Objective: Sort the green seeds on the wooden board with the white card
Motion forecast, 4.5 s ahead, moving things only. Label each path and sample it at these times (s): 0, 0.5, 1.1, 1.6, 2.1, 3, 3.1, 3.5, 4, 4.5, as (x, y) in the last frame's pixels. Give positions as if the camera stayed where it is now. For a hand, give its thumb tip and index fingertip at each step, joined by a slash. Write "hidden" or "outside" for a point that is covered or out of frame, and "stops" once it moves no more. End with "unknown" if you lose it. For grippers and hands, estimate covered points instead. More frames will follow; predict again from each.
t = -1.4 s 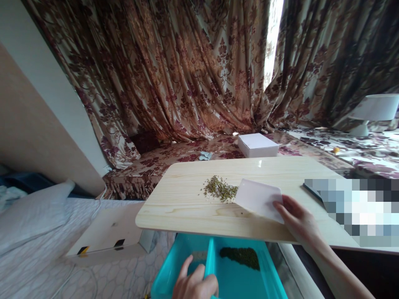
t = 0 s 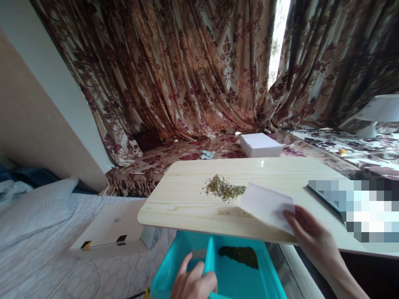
white plastic card: (267, 206) (247, 208) (267, 198) (263, 195) (260, 196) (253, 197) stops
right hand: (282, 212)/(282, 207) (262, 212)/(262, 208) (282, 203)/(282, 200) (278, 199)/(277, 196) (275, 200)/(273, 197) (267, 198)/(267, 195) (266, 197)/(265, 194) stops

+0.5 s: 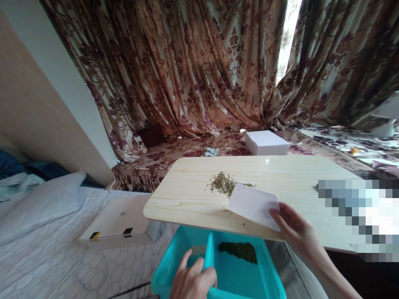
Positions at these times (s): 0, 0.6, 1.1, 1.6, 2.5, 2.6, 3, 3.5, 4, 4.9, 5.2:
white plastic card: (254, 205) (275, 196) (270, 193) (267, 194) (260, 194) (259, 193) (258, 196) (259, 193) (257, 195) (255, 197) (252, 200)
left hand: (207, 286)/(209, 287) (212, 282)/(211, 285) (218, 282)/(215, 285) unknown
right hand: (270, 210)/(270, 206) (291, 202)/(291, 198) (287, 197)/(285, 194) (284, 198)/(281, 195) (275, 196)/(274, 193) (273, 195)/(272, 192) (274, 196)/(273, 194) (273, 196)/(272, 193) (271, 197)/(271, 195) (271, 200)/(270, 198) (268, 202)/(266, 199)

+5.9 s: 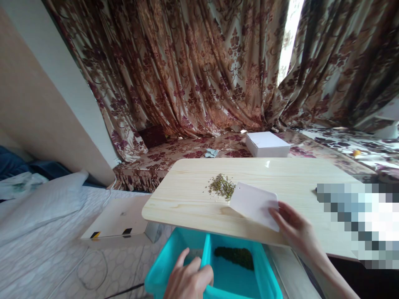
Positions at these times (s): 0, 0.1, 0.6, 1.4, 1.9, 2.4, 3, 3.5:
white plastic card: (254, 204) (256, 203) (260, 195) (259, 197) (257, 197) (253, 197) (254, 199) (253, 200)
right hand: (269, 209)/(271, 206) (271, 208)/(272, 205) (273, 201)/(273, 197) (271, 202)/(273, 198) (269, 202)/(269, 199) (265, 200)/(266, 197) (266, 203)/(267, 200) (266, 204)/(268, 200)

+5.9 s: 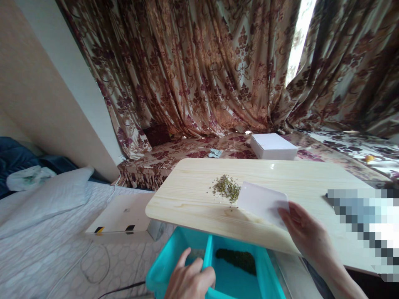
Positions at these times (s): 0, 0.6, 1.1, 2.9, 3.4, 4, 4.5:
white plastic card: (263, 203) (252, 201) (262, 227) hidden (265, 202) stops
left hand: (198, 283)/(207, 287) (202, 289)/(203, 288) outside/(206, 290) (210, 293)/(206, 291) (201, 282)/(206, 287) (209, 292)/(206, 290) (204, 286)/(206, 289)
right hand: (279, 209)/(277, 206) (265, 204)/(267, 206) (281, 233)/(282, 226) unknown

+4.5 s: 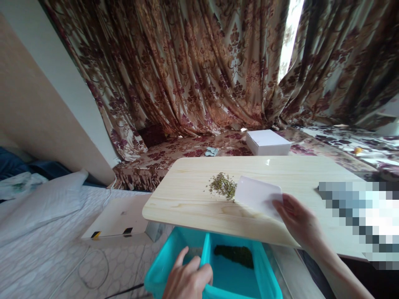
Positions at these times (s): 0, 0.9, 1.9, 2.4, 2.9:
white plastic card: (259, 196) (254, 197) (249, 197) (238, 208) (274, 200)
left hand: (202, 283)/(205, 286) (214, 298)/(207, 284) outside/(204, 285) outside/(200, 284) (214, 298)/(205, 284)
right hand: (272, 200)/(271, 199) (267, 200)/(268, 199) (263, 200)/(263, 199) (250, 210)/(252, 212) (291, 206)/(290, 201)

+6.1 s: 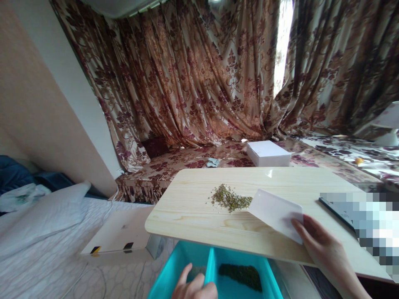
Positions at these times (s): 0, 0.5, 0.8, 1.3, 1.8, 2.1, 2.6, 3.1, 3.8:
white plastic card: (276, 214) (275, 214) (263, 206) (256, 204) (256, 204) (255, 205) (255, 209) (256, 210) (253, 209)
right hand: (294, 222)/(295, 218) (293, 220)/(293, 217) (277, 211)/(278, 207) (268, 207)/(268, 205) (268, 208)/(268, 205) (266, 209)/(267, 206) (267, 211)/(268, 209) (269, 213)/(269, 210) (266, 212)/(266, 209)

